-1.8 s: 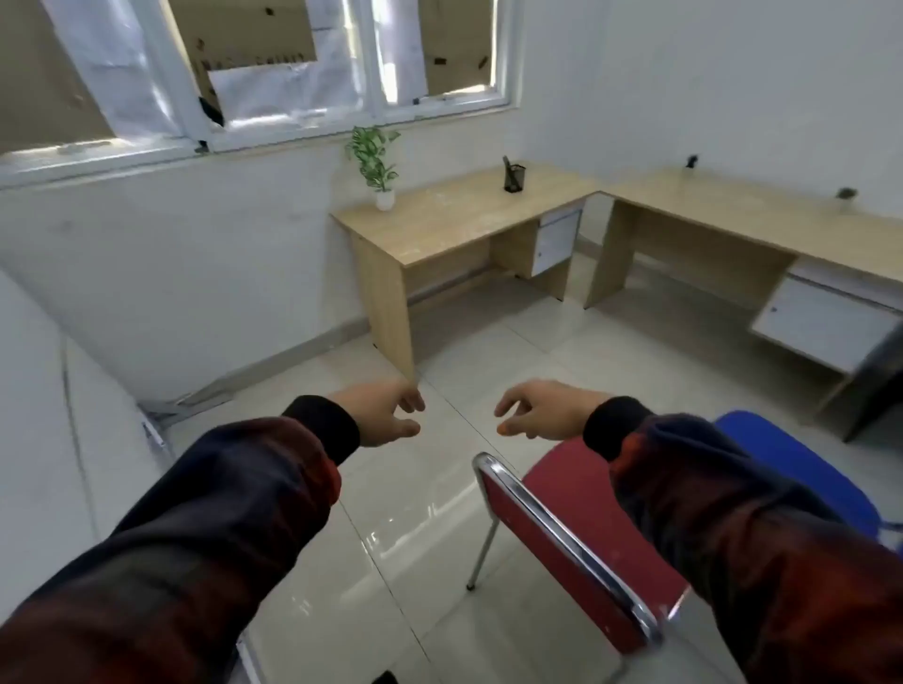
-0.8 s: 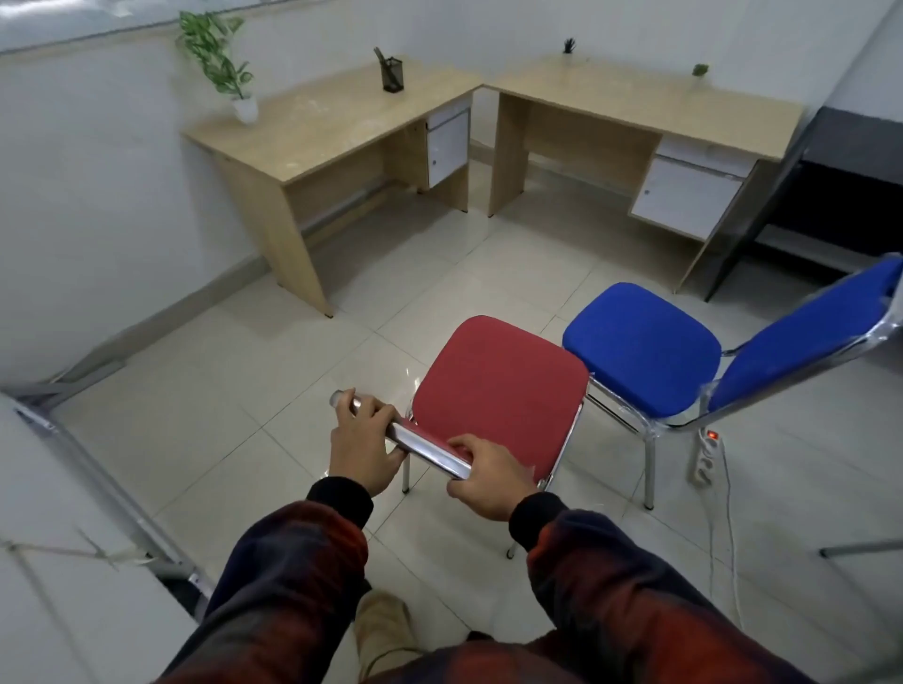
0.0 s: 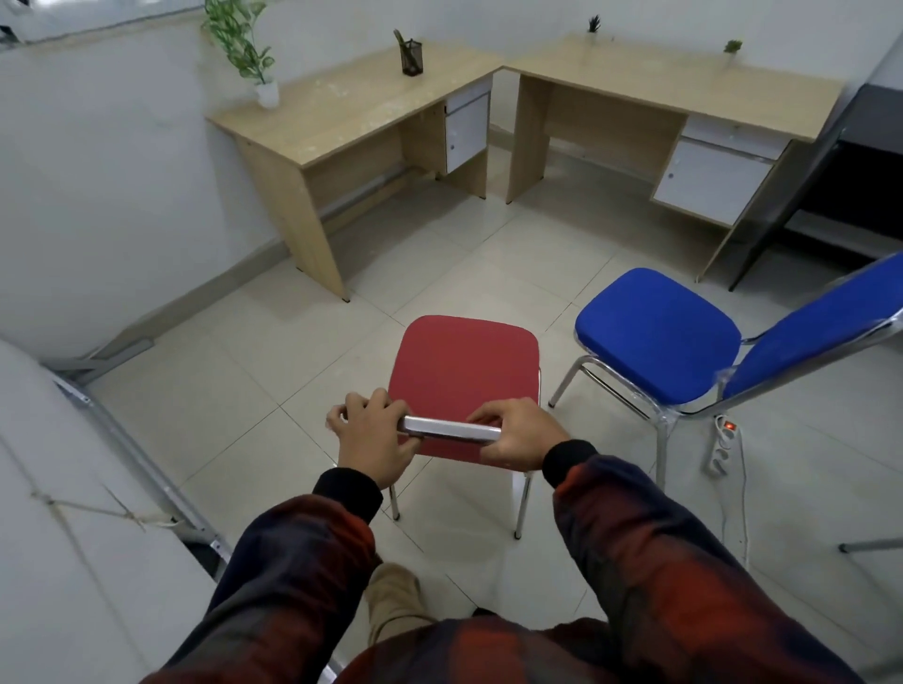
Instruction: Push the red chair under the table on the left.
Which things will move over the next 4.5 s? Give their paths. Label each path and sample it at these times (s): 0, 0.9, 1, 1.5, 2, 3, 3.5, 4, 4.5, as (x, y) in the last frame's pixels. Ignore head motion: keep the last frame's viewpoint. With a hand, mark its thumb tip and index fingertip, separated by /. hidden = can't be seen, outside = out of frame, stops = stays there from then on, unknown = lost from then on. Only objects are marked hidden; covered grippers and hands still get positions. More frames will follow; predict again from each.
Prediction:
red chair with chrome frame: (459, 401) (449, 368) (452, 368) (452, 365) (464, 363) (465, 341) (451, 315) (444, 289) (443, 276)
left hand: (417, 429)/(410, 423) (411, 392)/(401, 383) (422, 389)/(408, 383) (429, 388)/(415, 381) (452, 385)/(436, 376) (448, 367)/(438, 361) (414, 338)/(408, 332) (409, 317)/(405, 313) (420, 309)/(413, 304)
right hand: (481, 454)/(470, 426) (481, 404)/(479, 394) (493, 402)/(490, 392) (478, 397)/(491, 392) (503, 384)/(502, 366) (503, 364)/(506, 360) (463, 341)/(475, 340) (460, 320)/(470, 318) (461, 317)/(466, 308)

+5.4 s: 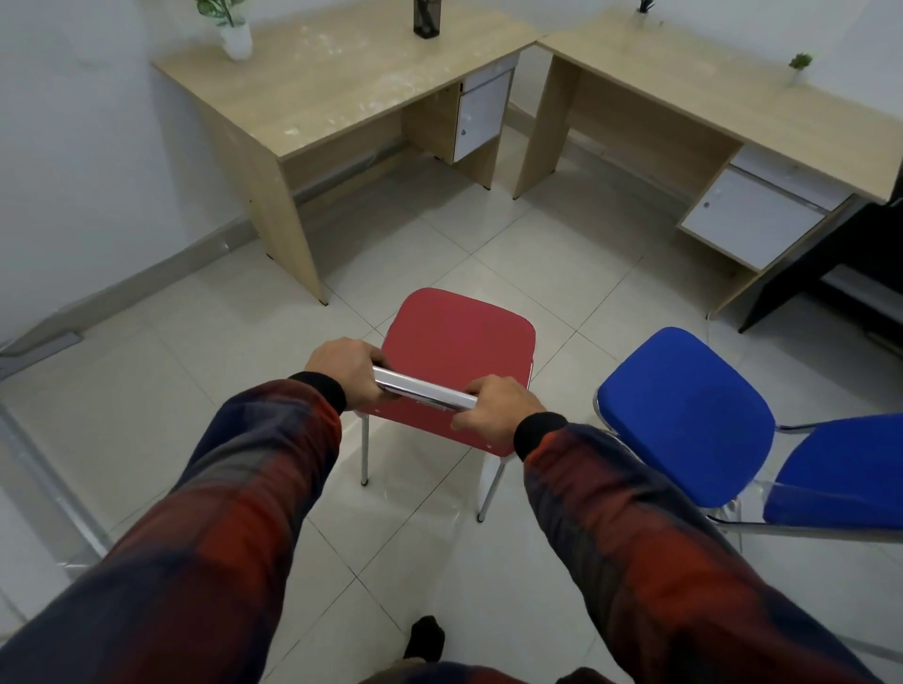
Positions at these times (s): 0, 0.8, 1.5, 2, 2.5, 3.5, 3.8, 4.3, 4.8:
red chair with chrome frame: (447, 374) (489, 315) (522, 260) (518, 282) (504, 296) (526, 239) (518, 219) (523, 176) (535, 172)
left hand: (396, 390)/(389, 377) (477, 302)/(464, 292) (508, 237)/(493, 227) (501, 284)/(488, 277) (494, 312)/(484, 309) (501, 249)/(499, 248) (482, 229)/(479, 226) (499, 194)/(489, 192) (526, 189)/(518, 191)
right hand: (451, 420)/(458, 407) (531, 317)/(535, 305) (555, 246)/(559, 235) (553, 291)/(556, 281) (535, 318)/(547, 313) (548, 253)/(549, 252) (532, 232)/(530, 231) (534, 195)/(535, 196) (566, 187)/(562, 188)

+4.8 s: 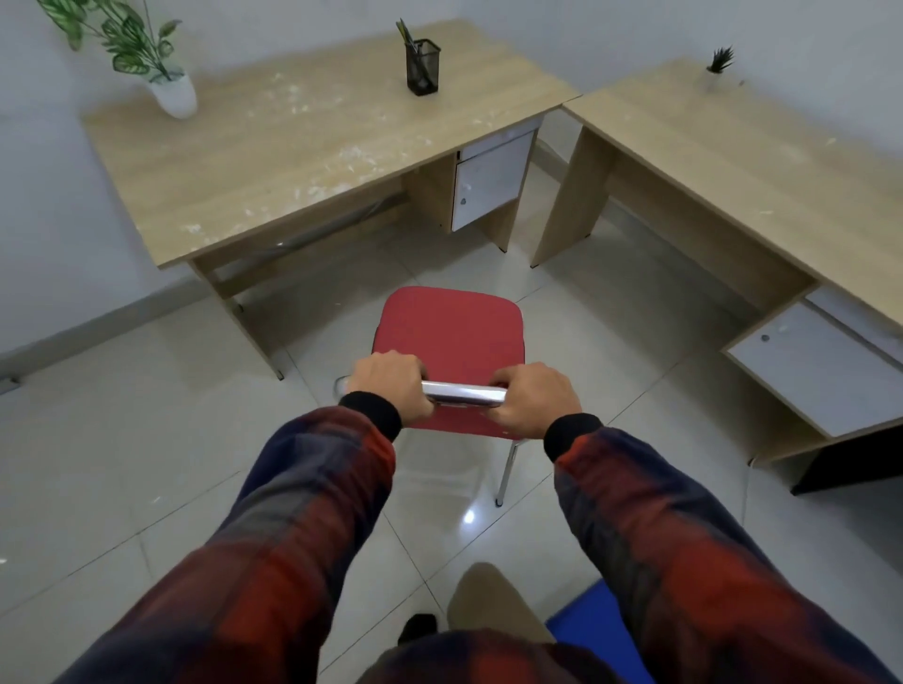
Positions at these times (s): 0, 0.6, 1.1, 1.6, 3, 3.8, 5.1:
red chair with chrome frame: (449, 368) (505, 318) (506, 322) (481, 313) (350, 294) (401, 241) (405, 221)
left hand: (427, 397)/(421, 389) (495, 310)/(470, 298) (515, 347)/(493, 351) (500, 333)/(478, 332) (333, 317)/(317, 314) (406, 254)/(392, 254) (373, 255)/(367, 251)
right hand: (488, 405)/(489, 396) (534, 309)/(534, 298) (559, 318)/(544, 308) (536, 297)/(524, 290) (377, 307)/(387, 302) (446, 236)/(441, 227) (415, 236)/(419, 232)

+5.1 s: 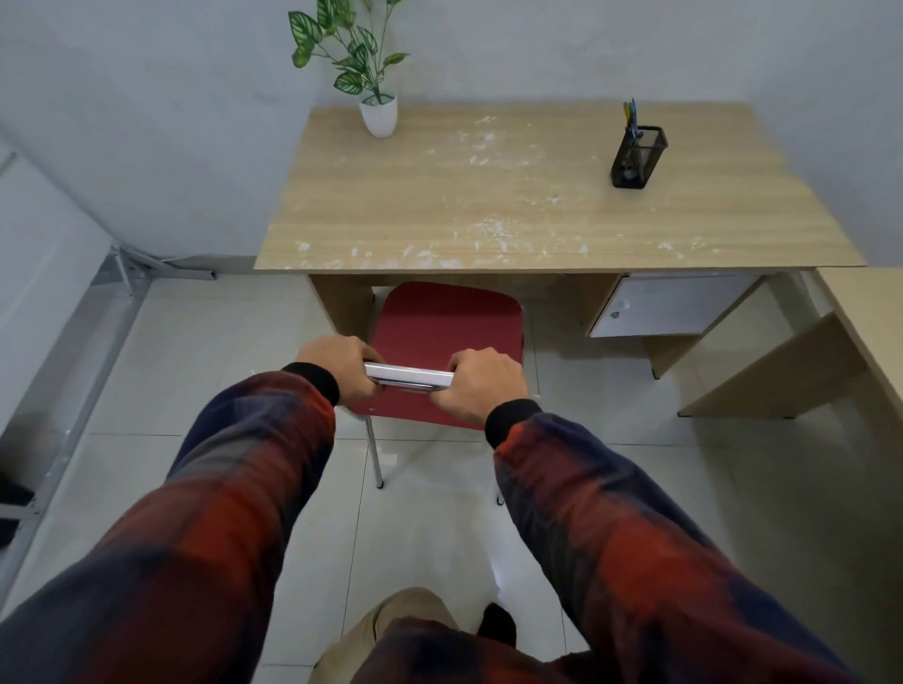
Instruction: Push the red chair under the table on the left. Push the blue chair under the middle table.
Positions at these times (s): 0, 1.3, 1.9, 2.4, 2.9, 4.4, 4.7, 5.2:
red chair with chrome frame: (442, 360) (450, 339) (464, 336) (455, 344) (458, 350) (454, 354) (459, 371) (459, 371)
left hand: (380, 382)/(386, 369) (389, 320)/(395, 310) (439, 326)/(436, 318) (423, 348)/(422, 338) (416, 356)/(419, 345) (356, 380)/(356, 339) (353, 418)/(356, 386) (297, 552)/(333, 516)
right hand: (432, 389)/(452, 380) (442, 326)/(451, 320) (495, 326)/(504, 313) (475, 346)/(489, 330) (473, 358)/(486, 344) (415, 378)/(444, 333) (417, 391)/(428, 376) (377, 541)/(413, 528)

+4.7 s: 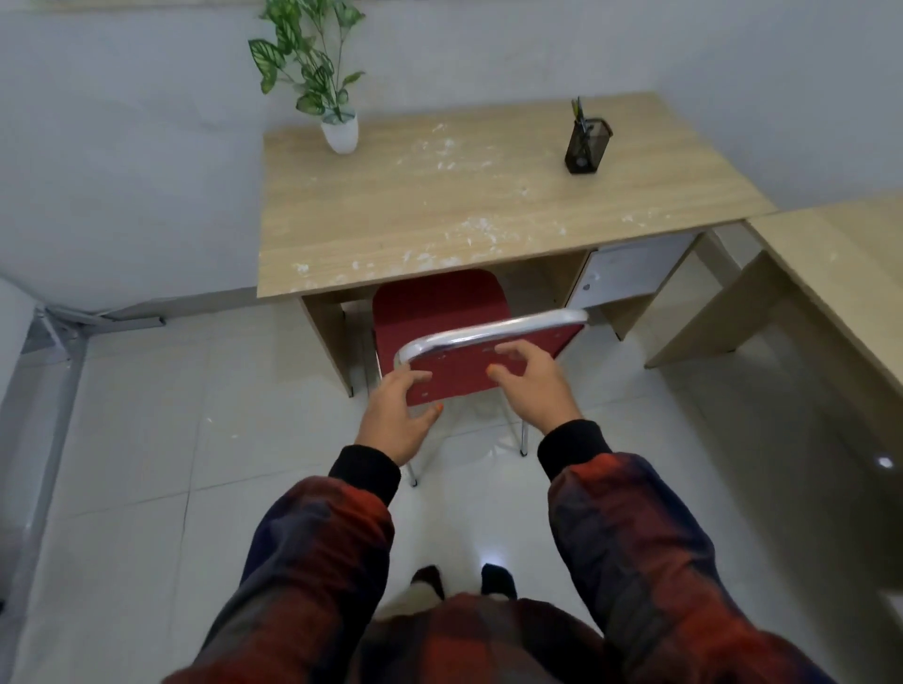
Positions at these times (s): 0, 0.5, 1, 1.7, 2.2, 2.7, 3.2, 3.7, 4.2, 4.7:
left hand: (439, 403)/(430, 375) (428, 531)/(442, 495) outside outside unknown
right hand: (489, 367)/(492, 353) (501, 499)/(522, 483) outside unknown

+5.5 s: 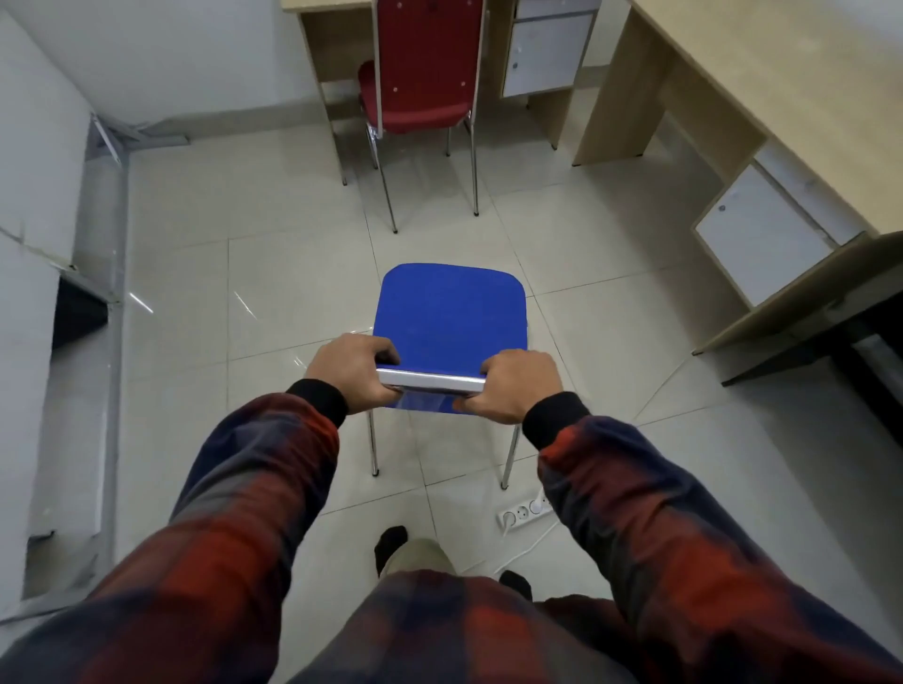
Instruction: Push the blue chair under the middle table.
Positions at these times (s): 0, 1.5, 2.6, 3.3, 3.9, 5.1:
blue chair with chrome frame: (446, 353) (413, 360) (397, 315) (398, 308) (420, 296) (443, 257)
left hand: (398, 387)/(396, 368) (345, 393)/(337, 374) (283, 273)/(282, 269) (264, 269)/(279, 271) (313, 257)/(320, 254) (363, 202)/(369, 197)
right hand: (453, 397)/(493, 390) (381, 400)/(412, 385) (322, 298)/(345, 294) (290, 293)/(321, 303) (349, 286)/(367, 284) (394, 222)/(414, 223)

